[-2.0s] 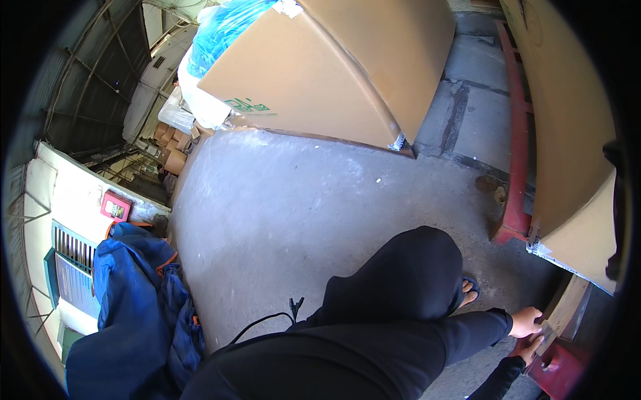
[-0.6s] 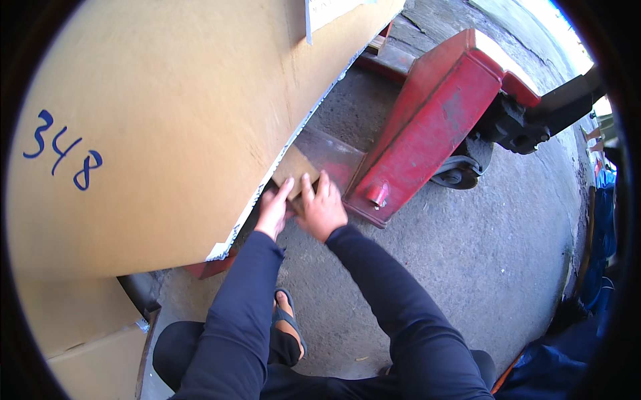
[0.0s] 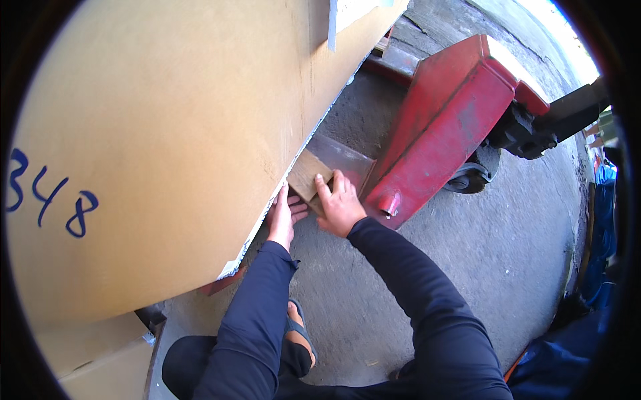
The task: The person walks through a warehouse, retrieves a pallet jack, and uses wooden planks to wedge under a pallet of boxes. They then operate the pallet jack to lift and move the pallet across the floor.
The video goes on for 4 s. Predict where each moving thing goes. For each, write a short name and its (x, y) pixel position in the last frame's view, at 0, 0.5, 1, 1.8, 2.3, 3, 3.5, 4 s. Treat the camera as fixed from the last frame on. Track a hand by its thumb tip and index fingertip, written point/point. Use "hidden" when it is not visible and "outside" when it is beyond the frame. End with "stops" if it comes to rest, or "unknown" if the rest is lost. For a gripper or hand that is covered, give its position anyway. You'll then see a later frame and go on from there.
wooden plank: (309, 176) (304, 171) (307, 171) (329, 157) (350, 161) stops
left hand: (284, 181)/(289, 189) (283, 168)/(287, 168) (302, 185)/(300, 191) (298, 206)/(295, 206) (371, 295)/(365, 290) unknown
right hand: (322, 217)/(319, 174) (308, 200)/(325, 158) (322, 203)/(330, 159) (341, 188)/(347, 161) (405, 279)/(406, 264) unknown

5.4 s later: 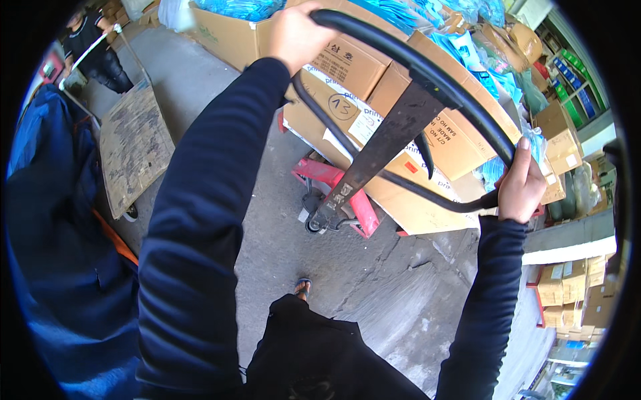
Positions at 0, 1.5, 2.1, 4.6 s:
red pallet jack: (333, 197) (488, 273) (444, 299) (459, 319)
left hand: (331, 29)/(327, 25) (431, 389)/outside (441, 381)/(438, 382) outside
right hand: (520, 138)/(504, 159) (511, 326)/(515, 307) (479, 337)/(479, 330) (489, 332)/(490, 325)

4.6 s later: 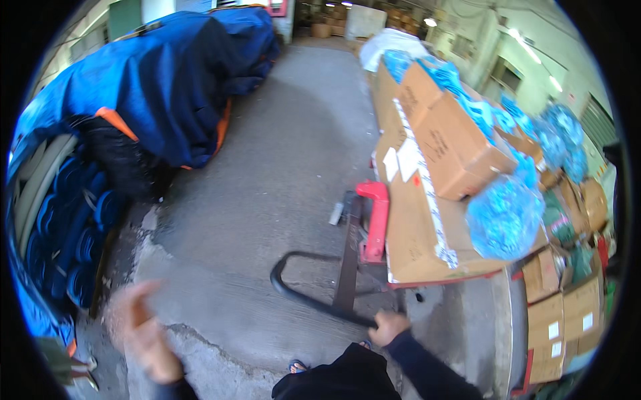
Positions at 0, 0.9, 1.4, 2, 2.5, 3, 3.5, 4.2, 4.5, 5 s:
red pallet jack: (363, 213) (367, 132) (337, 103) (305, 123) (303, 108) (307, 105) (309, 105) (305, 97) (316, 110) (309, 101)
left hand: (185, 295)/(174, 272) (277, 172)/(274, 166) (241, 101)/(247, 96) (241, 106)/(244, 105) (234, 110)/(240, 108) (238, 110)/(244, 109) (231, 111)/(237, 110) (262, 100)/(270, 99) (228, 111)/(235, 108) (255, 101)/(261, 96)
right hand: (380, 315)/(387, 305) (366, 237)/(376, 239) (253, 155)/(254, 156) (228, 148)/(232, 151) (222, 147)/(225, 152) (222, 142)/(226, 146) (219, 144)/(225, 151) (251, 134)/(259, 140) (222, 144)/(223, 148) (245, 137)/(247, 140)

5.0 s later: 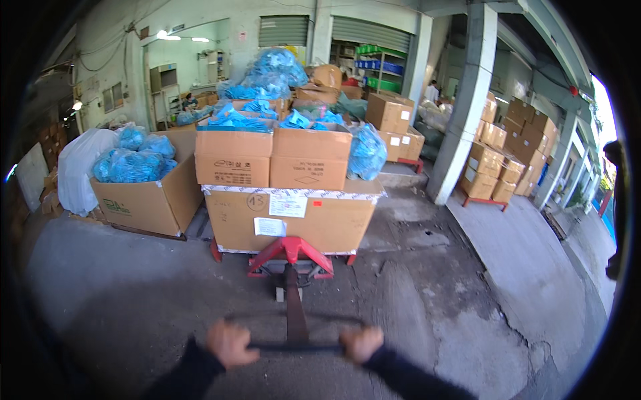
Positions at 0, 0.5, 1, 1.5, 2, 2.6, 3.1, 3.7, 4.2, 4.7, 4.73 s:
red pallet jack: (290, 266) (279, 271) (278, 274) (281, 274) (280, 275) (294, 274) (298, 279) (281, 278) (282, 276) (279, 278) (278, 279)
left hand: (257, 356)/(242, 347) (280, 305)/(258, 304) (295, 337)/(286, 329) (271, 396)/(262, 389) outside outside/(261, 390) (260, 325)/(248, 327) (272, 319)/(259, 322) (276, 324)/(267, 320) (272, 374)/(261, 372) (270, 357)/(260, 355)
right hand: (338, 351)/(345, 346) (361, 282)/(365, 291) (356, 339)/(359, 336) outside/(343, 399) outside (321, 399)/(328, 398) (340, 316)/(349, 323) (347, 333)/(356, 332) (360, 327)/(364, 326) (331, 385)/(343, 385) (336, 368)/(348, 369)

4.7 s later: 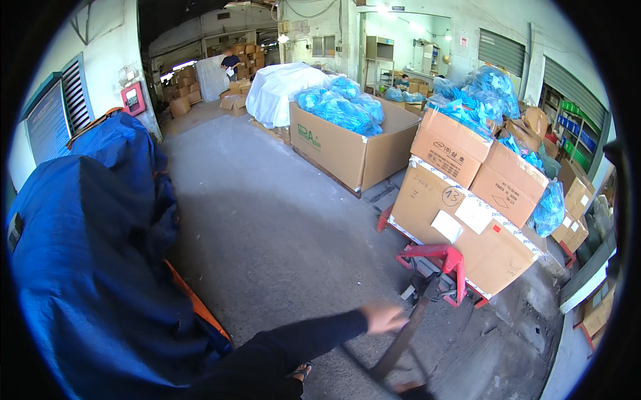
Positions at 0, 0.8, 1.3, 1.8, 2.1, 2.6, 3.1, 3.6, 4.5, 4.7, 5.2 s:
red pallet jack: (433, 274) (450, 273) (456, 285) (458, 286) (468, 299) (505, 319) (523, 308) (536, 290) (542, 292) (544, 291) (558, 314)
red pallet loaded with cardboard boxes: (475, 203) (475, 203) (475, 203) (475, 203) (475, 203) (542, 259) (550, 251) (548, 238) (553, 238) (555, 240) (572, 263)
left hand: (400, 326)/(389, 320) (434, 287)/(427, 283) (386, 321)/(382, 314) (327, 387)/(334, 371) (351, 361)/(344, 345) outside/(409, 398) outside (534, 375)/(526, 379) (558, 356)/(551, 362) (559, 357)/(553, 364) (561, 373)/(556, 378)
right hand: (408, 376)/(413, 383) (459, 327)/(462, 329) (380, 377)/(385, 384) (356, 399)/outside (395, 392)/(399, 390) (470, 399)/(468, 399) (513, 381)/(511, 380) (545, 347)/(542, 347) (561, 333)/(559, 331) (563, 334)/(561, 332) (566, 349)/(564, 346)

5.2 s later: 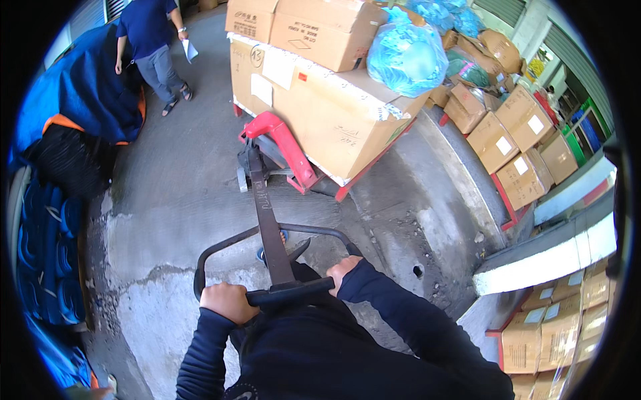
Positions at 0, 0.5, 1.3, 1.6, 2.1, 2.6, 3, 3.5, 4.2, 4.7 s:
red pallet jack: (261, 152) (248, 138) (250, 204) (238, 226) (196, 127) (219, 200) (244, 193) (241, 165) (206, 311) (125, 234)
red pallet loaded with cardboard boxes: (320, 78) (297, 60) (298, 113) (281, 137) (238, 42) (272, 95) (305, 80) (291, 60) (201, 234) (132, 108)
left hand: (255, 305)/(239, 299) (265, 296)/(242, 295) (278, 324)/(267, 314) (259, 338)/(249, 328) (156, 307)/(144, 290) (177, 328)/(171, 318) (210, 356)/(198, 345) (270, 369)/(250, 358) (224, 397)/(216, 389) (98, 376)/(98, 364)
right hand: (333, 288)/(335, 279) (354, 273)/(361, 265) (340, 298)/(342, 285) (325, 320)/(329, 310) (262, 329)/(281, 323) (250, 338)/(254, 331) (292, 352)/(297, 343) (368, 338)/(372, 326) (294, 394)/(299, 387) outside

